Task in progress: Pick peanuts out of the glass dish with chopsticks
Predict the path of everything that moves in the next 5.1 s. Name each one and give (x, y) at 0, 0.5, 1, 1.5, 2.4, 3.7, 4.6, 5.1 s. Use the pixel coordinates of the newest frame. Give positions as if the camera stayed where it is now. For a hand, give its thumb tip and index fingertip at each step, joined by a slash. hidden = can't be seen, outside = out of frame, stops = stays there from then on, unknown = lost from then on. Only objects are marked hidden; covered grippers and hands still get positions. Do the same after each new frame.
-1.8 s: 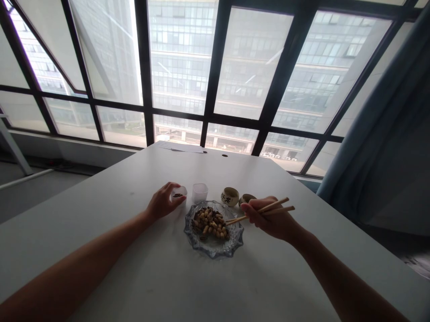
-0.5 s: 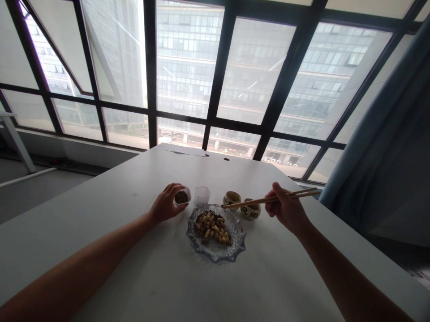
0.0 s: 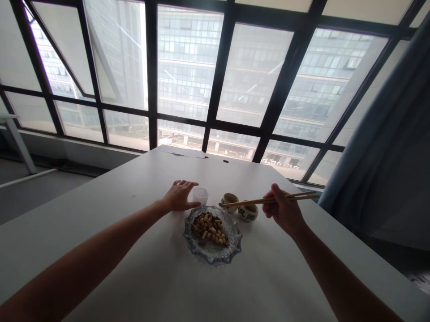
pair of wooden chopsticks: (269, 200) (278, 202) (265, 207) (256, 213) (244, 225) (260, 214) (270, 201) (271, 199)
translucent plastic cup: (200, 196) (209, 193) (211, 193) (204, 198) stops
left hand: (199, 204)/(199, 186) (206, 201)/(216, 183) (211, 199)/(216, 181) (207, 202)/(207, 188) (187, 207)/(186, 198) (184, 205)/(184, 196) (184, 204)/(183, 193) (184, 205)/(181, 188)
right hand: (273, 185)/(265, 199) (278, 187)/(266, 199) (263, 194)/(253, 206) (247, 200)/(248, 218) (233, 215)/(236, 230) (248, 207)/(253, 222) (266, 186)/(262, 202) (272, 182)/(268, 196)

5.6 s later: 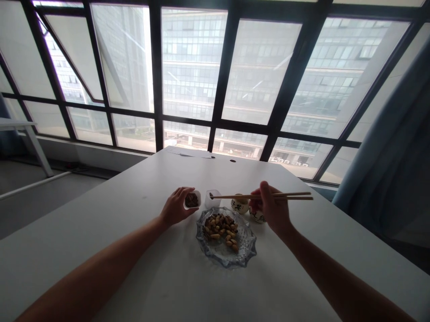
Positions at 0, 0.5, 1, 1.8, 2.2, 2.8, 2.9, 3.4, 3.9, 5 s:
pair of wooden chopsticks: (262, 197) (256, 205) (272, 216) (259, 230) (264, 247) (271, 225) (282, 237) (279, 273) (285, 253) (224, 204)
right hand: (260, 181)/(253, 196) (256, 188)/(250, 204) (263, 201)/(265, 218) (244, 224)/(250, 240) (245, 242)/(249, 252) (265, 215)/(261, 225) (273, 226)/(267, 233) (262, 277)/(261, 268) (276, 245)/(270, 248) (215, 202)/(215, 207)

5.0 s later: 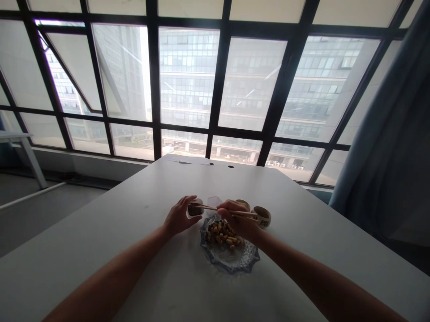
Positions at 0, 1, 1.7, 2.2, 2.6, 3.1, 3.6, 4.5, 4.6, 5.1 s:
pair of wooden chopsticks: (227, 211) (268, 225) (263, 220) (272, 215) (265, 212) (278, 216) (306, 199) (322, 196) (325, 198) (317, 201)
peanut in shell: hidden hidden hidden hidden (228, 216) (229, 221) (254, 194) (270, 190) (274, 192) hidden
left hand: (199, 216)/(196, 198) (198, 215)/(195, 198) (199, 215)/(195, 199) (199, 215)/(196, 200) (198, 216)/(196, 199) (198, 213)/(195, 198) (227, 205)/(222, 193) (252, 220)/(245, 200) (260, 223)/(254, 200) (267, 231)/(262, 210)
right hand: (219, 210)/(219, 214) (251, 220)/(259, 235) (250, 209)/(257, 225) (260, 204)/(261, 218) (262, 197)/(262, 210) (265, 204)/(263, 219) (299, 183)/(291, 197) (317, 181)/(307, 195) (319, 181)/(310, 196) (304, 187)/(305, 203)

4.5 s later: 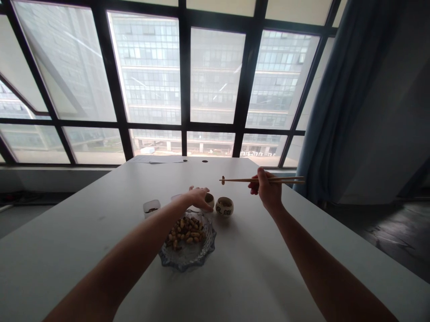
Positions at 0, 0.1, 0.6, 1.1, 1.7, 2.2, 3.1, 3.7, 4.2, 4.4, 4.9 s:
pair of wooden chopsticks: (263, 180) (267, 180) (262, 185) (234, 201) (209, 221) (203, 246) (238, 231) (235, 243) (225, 262) (226, 262) (237, 236)
left hand: (215, 211)/(210, 193) (221, 213)/(219, 192) (228, 219)/(225, 200) (204, 197)/(202, 187) (150, 208)/(149, 201) (152, 211)/(150, 201) (155, 213)/(150, 199) (157, 217)/(152, 201) stops
right hand: (258, 166)/(253, 180) (261, 166)/(256, 180) (250, 173)/(253, 188) (220, 192)/(227, 209) (192, 219)/(201, 233) (178, 251)/(199, 262) (235, 216)/(233, 227) (225, 236)/(222, 236) (216, 266)/(210, 251) (215, 268)/(209, 253) (231, 225)/(224, 231)

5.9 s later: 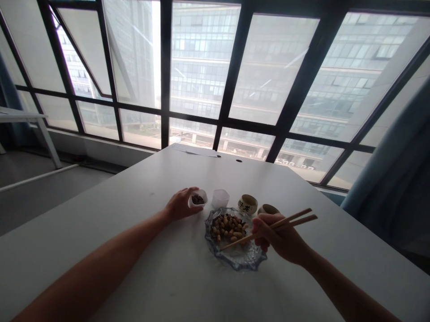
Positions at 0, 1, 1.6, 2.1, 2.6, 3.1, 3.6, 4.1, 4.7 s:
pair of wooden chopsticks: (267, 230) (272, 231) (269, 235) (272, 237) (269, 231) (271, 233) (268, 235) (270, 232) (272, 213)
right hand: (253, 218)/(254, 235) (255, 226)/(259, 241) (251, 230)/(257, 244) (252, 230)/(258, 246) (250, 221)/(254, 240) (252, 225)/(258, 244) (250, 227)/(255, 244) (251, 223)/(256, 242) (270, 197)/(266, 211)

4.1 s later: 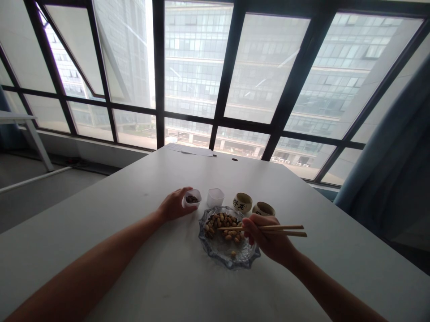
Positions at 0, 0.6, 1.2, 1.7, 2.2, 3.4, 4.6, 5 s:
pair of wooden chopsticks: (262, 229) (265, 211) (289, 212) (285, 204) (272, 218) (270, 231) (271, 206) (281, 215)
translucent plastic cup: (215, 198) (215, 198) (215, 198) (218, 195) (228, 194) (216, 196) stops
left hand: (194, 207)/(192, 189) (194, 207)/(194, 189) (197, 202)/(192, 178) (218, 202)/(220, 181) (226, 203)/(232, 183) (196, 200)/(193, 189) stops
right hand: (243, 221)/(249, 240) (263, 195)/(259, 208) (278, 198)/(269, 208) (287, 190)/(274, 200) (258, 208)/(255, 213) (252, 223)/(256, 243) (269, 192)/(264, 204) (268, 204)/(261, 213)

